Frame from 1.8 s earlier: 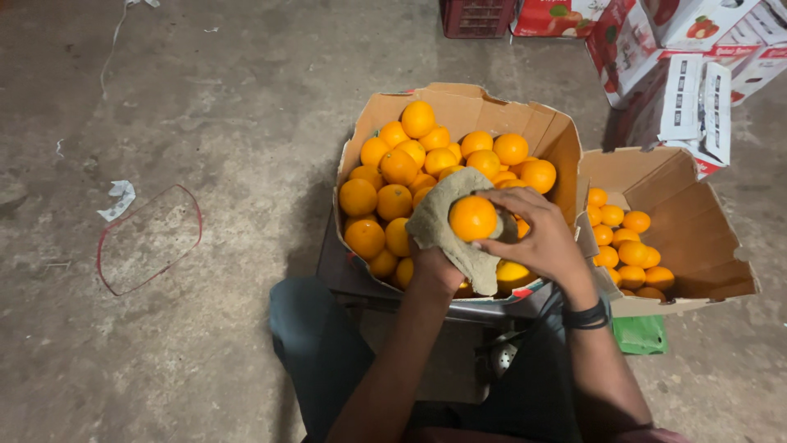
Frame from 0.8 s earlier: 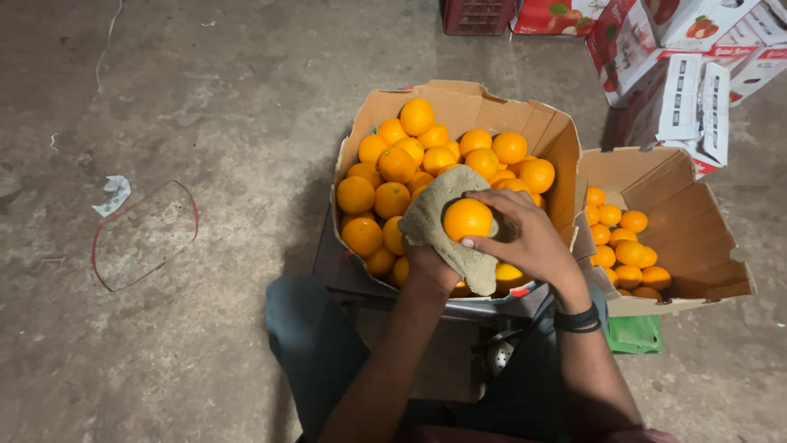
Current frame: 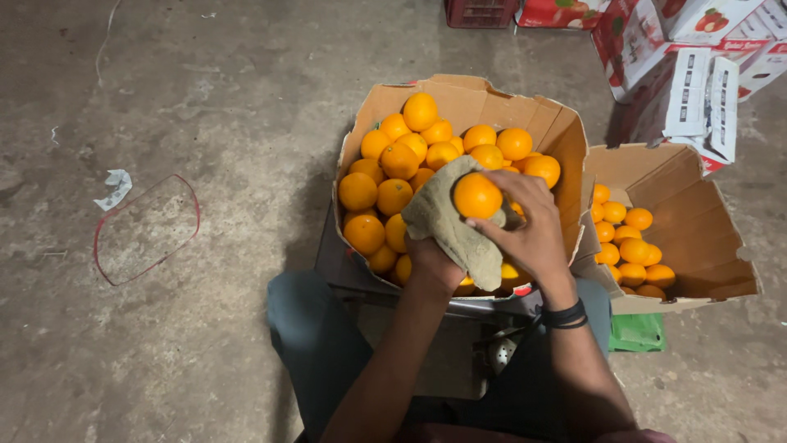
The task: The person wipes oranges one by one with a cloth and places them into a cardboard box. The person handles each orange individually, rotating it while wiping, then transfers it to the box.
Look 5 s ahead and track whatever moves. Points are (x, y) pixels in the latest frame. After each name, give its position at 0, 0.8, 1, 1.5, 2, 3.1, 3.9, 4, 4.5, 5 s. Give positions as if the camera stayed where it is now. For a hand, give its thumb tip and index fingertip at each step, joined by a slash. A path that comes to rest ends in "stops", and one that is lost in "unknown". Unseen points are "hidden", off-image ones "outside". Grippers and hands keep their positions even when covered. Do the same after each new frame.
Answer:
orange: (477, 197) (471, 220) (469, 219) (470, 220) (466, 222) (481, 190) (467, 222) (470, 227) (467, 225) (476, 217)
right hand: (471, 226)/(488, 176) (469, 244)/(489, 185) (462, 250)/(471, 193) (466, 247)/(471, 191) (477, 238)/(492, 185) (467, 224)/(487, 172) (469, 242)/(474, 185) (467, 248)/(466, 196) (473, 245)/(482, 192) (476, 243)/(485, 193)

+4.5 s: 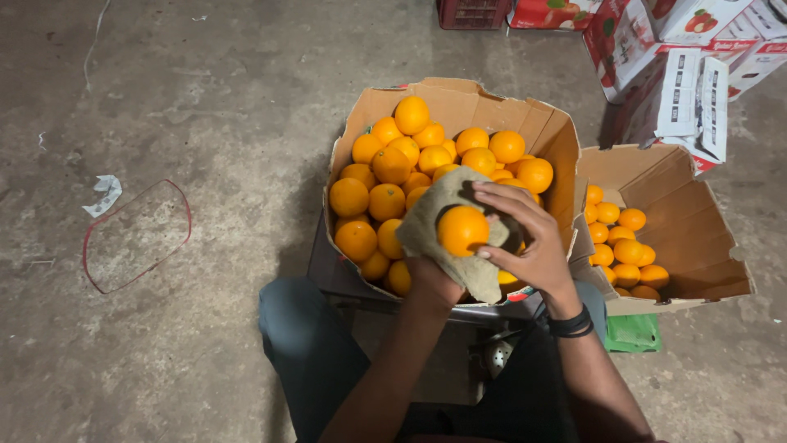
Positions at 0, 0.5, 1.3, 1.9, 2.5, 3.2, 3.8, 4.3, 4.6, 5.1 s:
orange: (462, 230) (471, 223) (456, 226) (458, 220) (467, 209) (476, 200) (475, 203) (472, 210) (467, 214) (486, 195)
grey-green cloth: (445, 233) (446, 231) (440, 228) (441, 226) (442, 216) (443, 214) (443, 214) (443, 212) (444, 212) (453, 217)
left hand: (411, 210)/(455, 188) (413, 212)/(456, 190) (404, 216)/(436, 192) (410, 206)/(443, 183) (420, 189)/(449, 171) (419, 190)/(452, 171) (414, 194)/(449, 173) (417, 190)/(460, 178) (419, 189)/(457, 172) (426, 192)/(464, 171)
right hand: (469, 251)/(476, 198) (472, 249)/(480, 199) (460, 255)/(461, 199) (459, 240)/(470, 186) (459, 234)/(473, 184) (464, 228)/(486, 180) (460, 231)/(485, 185) (466, 234)/(481, 189) (469, 239)/(485, 187) (473, 226)/(495, 181)

